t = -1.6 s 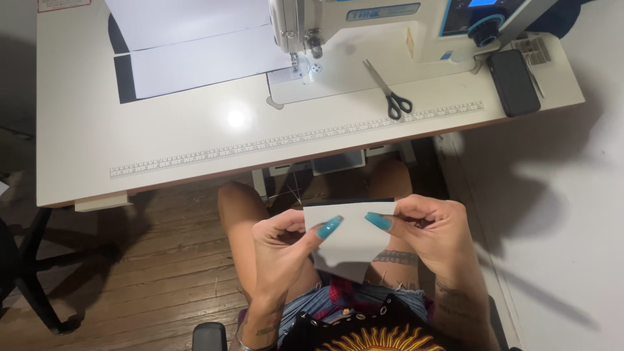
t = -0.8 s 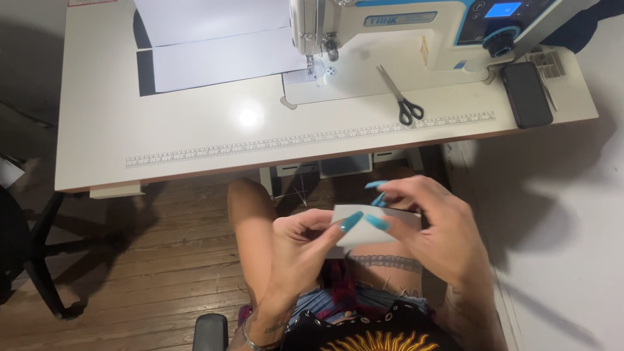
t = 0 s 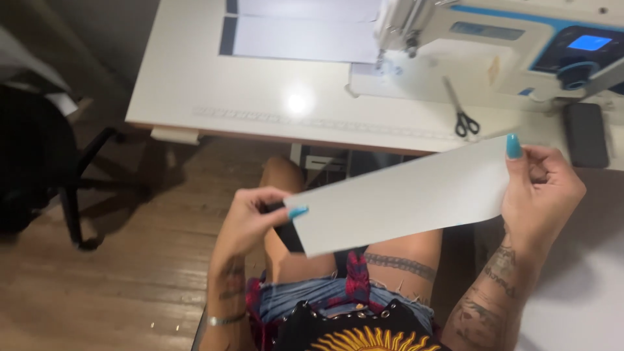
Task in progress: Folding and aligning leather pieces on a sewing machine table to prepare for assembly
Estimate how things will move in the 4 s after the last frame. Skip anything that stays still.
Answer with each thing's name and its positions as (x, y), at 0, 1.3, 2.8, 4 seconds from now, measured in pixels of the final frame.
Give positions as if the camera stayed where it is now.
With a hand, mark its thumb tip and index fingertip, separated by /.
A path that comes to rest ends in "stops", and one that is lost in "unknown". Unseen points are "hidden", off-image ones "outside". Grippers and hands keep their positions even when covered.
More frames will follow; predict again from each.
white and black layered leather strip: (395, 203) (289, 71) (291, 66) (297, 74)
left hand: (299, 213)/(301, 204) (346, 103)/(361, 75) (357, 97)/(370, 69) (361, 100)/(374, 72)
right hand: (510, 143)/(515, 154) (374, 71)/(400, 58) (382, 79)/(408, 65) (516, 90)/(524, 82)

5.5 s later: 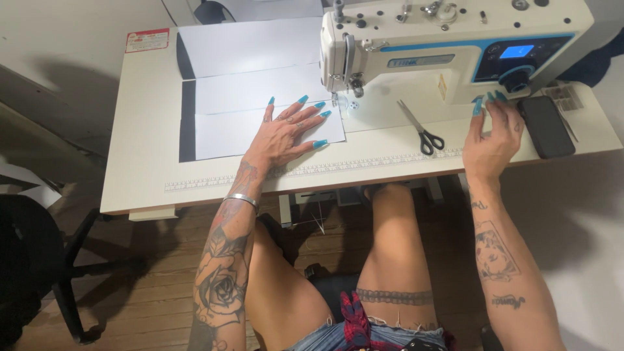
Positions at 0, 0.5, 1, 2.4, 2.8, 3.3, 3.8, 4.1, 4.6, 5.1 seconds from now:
white and black layered leather strip: (253, 133) (254, 130) (254, 128) (252, 119) (248, 112) (250, 111) (248, 107) (245, 103) stops
left hand: (317, 143)/(324, 117) (315, 140)/(324, 114) (313, 139)/(324, 116) (315, 123)/(323, 103) (315, 118)/(322, 98) (316, 111)/(323, 91) (315, 104)/(320, 85) stops
right hand: (485, 109)/(487, 102) (481, 118)/(480, 112) (483, 119)/(484, 109) (480, 113)/(490, 99) (479, 113)/(490, 98) (479, 113)/(491, 100) (479, 113)/(490, 100) (478, 115)/(489, 101) (477, 116)/(480, 108) (476, 115)/(475, 111)

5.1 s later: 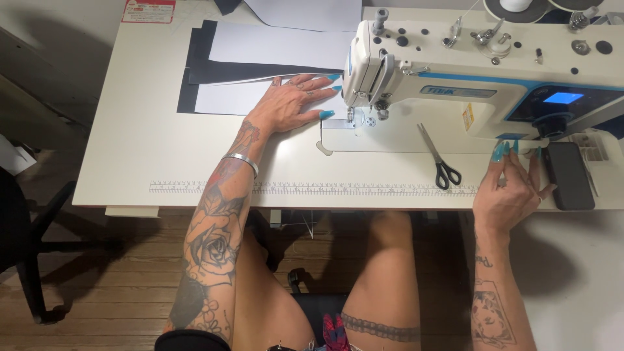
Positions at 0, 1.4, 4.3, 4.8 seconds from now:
white and black layered leather strip: (249, 98) (272, 89) stops
left hand: (324, 113)/(336, 91) (308, 147)/(311, 133) outside outside
right hand: (500, 156)/(500, 151) (499, 168)/(531, 158) unknown

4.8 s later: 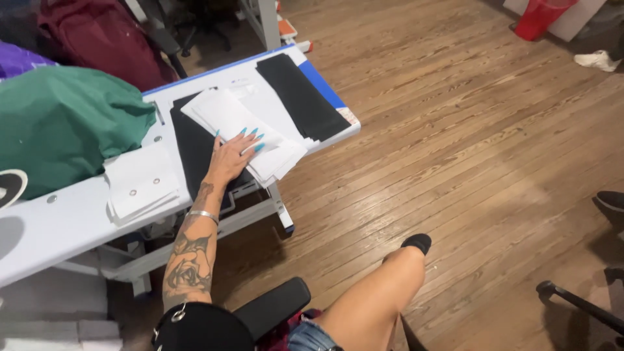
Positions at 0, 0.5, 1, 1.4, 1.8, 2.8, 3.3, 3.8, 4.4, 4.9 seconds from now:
white leather strip: (239, 132) (570, 340) hidden hidden hidden hidden outside outside hidden outside
left hand: (257, 147)/(262, 139) (513, 315)/(522, 309) outside outside outside outside outside outside outside outside

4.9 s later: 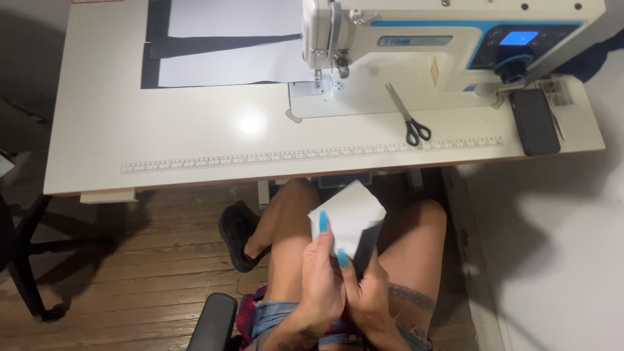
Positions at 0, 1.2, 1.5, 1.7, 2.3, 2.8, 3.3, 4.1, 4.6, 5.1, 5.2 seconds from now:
white leather strip: (348, 216) (373, 271) (364, 243) (364, 246) (362, 244) (365, 248) (365, 248) (370, 245) (373, 246) stops
black leather strip: (367, 249) (430, 254) (410, 232) (363, 213) (360, 220) hidden hidden hidden hidden hidden hidden
left hand: (330, 227)/(339, 232) (349, 241)/(319, 195) (346, 232)/(355, 224) (348, 239)/(349, 229) (339, 238)/(343, 226) (339, 239)/(342, 227) (338, 238)/(344, 229) (342, 238)/(349, 227) (343, 237)/(352, 229) stops
right hand: (345, 258)/(356, 233) (393, 260)/(377, 247) (386, 239)/(392, 232) (386, 239)/(380, 251) (394, 235)/(391, 235) (396, 237)/(393, 237) (394, 241)/(391, 235) (400, 238)/(402, 236) (404, 237)/(407, 238) stops

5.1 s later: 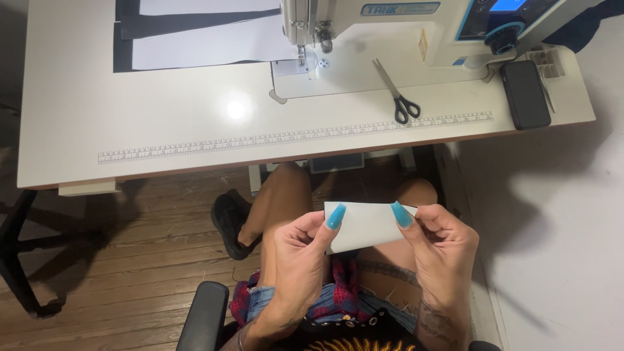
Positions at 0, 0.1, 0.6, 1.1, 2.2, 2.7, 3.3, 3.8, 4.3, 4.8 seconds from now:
white leather strip: (367, 225) (367, 225) (382, 247) (383, 250) (227, 106) (221, 92) (218, 86) (214, 85) stops
black leather strip: hidden hidden hidden hidden (119, 116) (114, 85) (117, 75) (117, 74) (119, 71) (120, 68)
left hand: (337, 216)/(346, 209) (338, 216)/(346, 209) (355, 236)/(364, 224) (348, 272)/(346, 245) (151, 98)/(137, 88) (235, 103)/(219, 52) (272, 111)/(285, 89) (271, 111)/(285, 90) (273, 107)/(288, 85) (272, 106)/(288, 84)
right hand: (398, 215)/(401, 216) (398, 215)/(401, 218) (391, 234)/(395, 230) (415, 230)/(394, 224) (308, 87)/(327, 72) (299, 78)/(318, 70) (298, 75)/(306, 98) (297, 71)/(320, 68) (299, 79)/(307, 93) (299, 73)/(307, 88)

